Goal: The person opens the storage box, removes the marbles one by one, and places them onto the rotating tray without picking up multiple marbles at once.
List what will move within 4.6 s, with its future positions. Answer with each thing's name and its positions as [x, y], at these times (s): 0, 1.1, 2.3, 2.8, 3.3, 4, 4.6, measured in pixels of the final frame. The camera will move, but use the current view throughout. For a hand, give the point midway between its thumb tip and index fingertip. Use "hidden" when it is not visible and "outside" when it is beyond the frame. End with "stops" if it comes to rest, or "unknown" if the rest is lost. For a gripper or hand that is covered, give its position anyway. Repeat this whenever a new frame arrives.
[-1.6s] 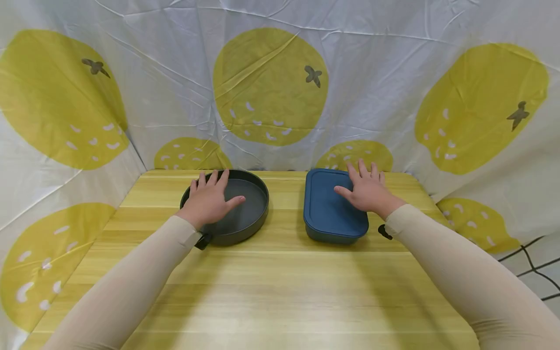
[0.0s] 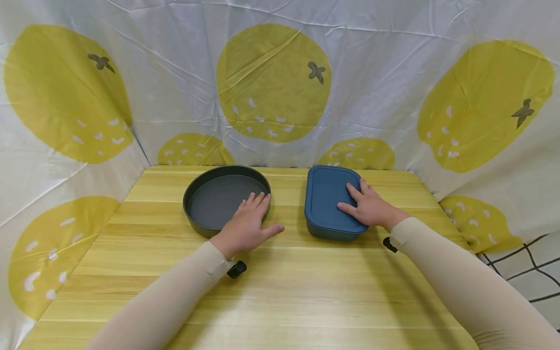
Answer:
blue storage box: [336, 210] [323, 210] [321, 209] stops
blue box lid: [335, 198] [322, 198] [321, 196] [321, 196] [322, 196] [321, 193] [324, 185]
left hand: [282, 211] [303, 217] [306, 218] [306, 218] [309, 218] [306, 214] [306, 212]
right hand: [350, 195] [335, 193] [303, 223] [303, 223] [304, 221] [305, 214] [315, 200]

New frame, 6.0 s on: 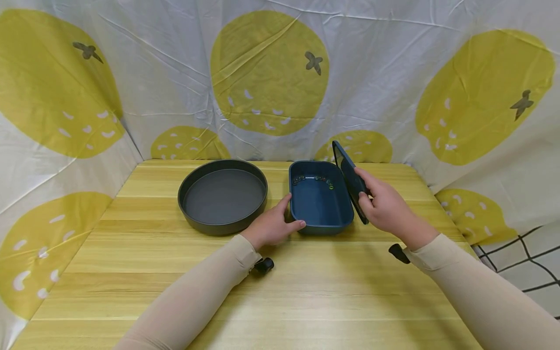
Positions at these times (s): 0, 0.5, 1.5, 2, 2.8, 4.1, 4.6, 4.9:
blue box lid: [350, 180] [361, 183] [367, 185] [370, 188] [374, 192] [369, 202] stops
left hand: [304, 208] [305, 208] [304, 208] [304, 208] [305, 208] [275, 203] [208, 186] [195, 190]
right hand: [363, 180] [380, 187] [394, 194] [397, 198] [404, 204] [377, 186] [349, 171] [332, 164]

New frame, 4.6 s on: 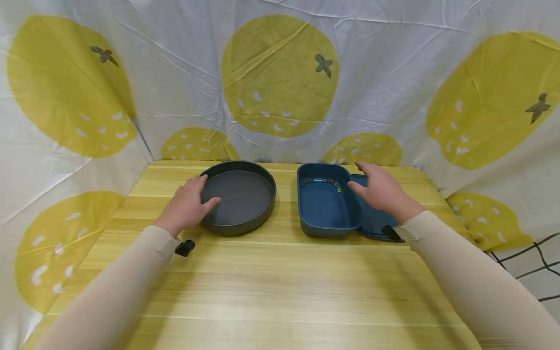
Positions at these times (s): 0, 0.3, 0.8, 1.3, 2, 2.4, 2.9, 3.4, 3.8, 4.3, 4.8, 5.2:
reddish glass marble: hidden hidden hidden hidden hidden hidden hidden [304, 178] [291, 167] [263, 171] [248, 176] [245, 178]
left hand: [218, 187] [204, 190] [205, 193] stops
right hand: [358, 174] [341, 166] [314, 172] [311, 180] [310, 186] [308, 189] [308, 190] [309, 178] [296, 170] [268, 174] [253, 179] [249, 180]

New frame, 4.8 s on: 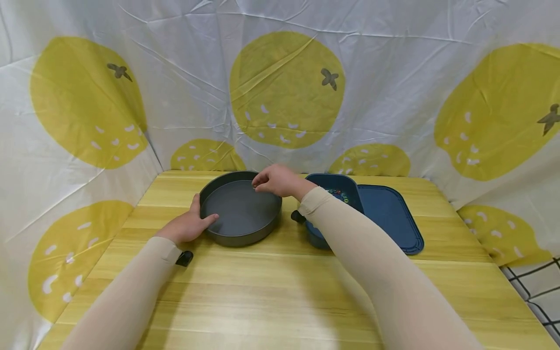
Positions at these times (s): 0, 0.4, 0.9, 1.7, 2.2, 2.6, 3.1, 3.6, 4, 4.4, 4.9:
reddish glass marble: [254, 186] [251, 188] [212, 195] stops
dark glass marble: hidden hidden hidden hidden hidden hidden hidden [309, 186] [304, 178] [295, 177] [278, 176]
right hand: [259, 189] [255, 190] [280, 173] [318, 191] [317, 195] [314, 198] [313, 198] [316, 188] [310, 181] [303, 177] [288, 177]

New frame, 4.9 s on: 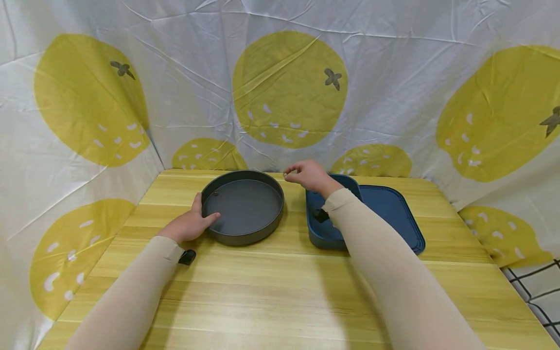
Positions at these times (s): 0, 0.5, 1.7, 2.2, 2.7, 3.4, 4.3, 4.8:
dark glass marble: [285, 175] [270, 179] [245, 190] [211, 195] stops
right hand: [290, 176] [274, 179] [249, 192] [275, 178] [313, 177] [321, 191] stops

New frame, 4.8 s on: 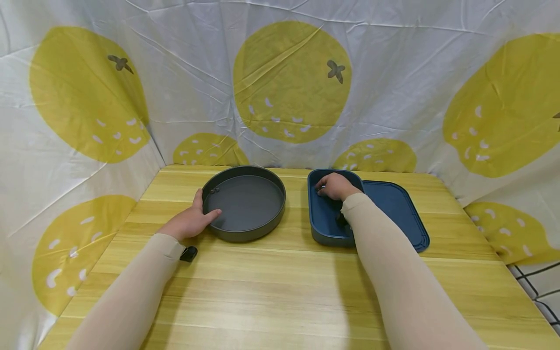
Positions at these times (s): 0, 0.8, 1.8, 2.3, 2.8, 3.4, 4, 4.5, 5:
amber glass marble: hidden [320, 190] [308, 175] [293, 173] [278, 174] [263, 178] [254, 181] [239, 209] [239, 209]
right hand: [323, 191] [324, 190] [311, 174] [296, 171] [282, 172] [268, 177] [260, 181] [266, 177] [311, 165]

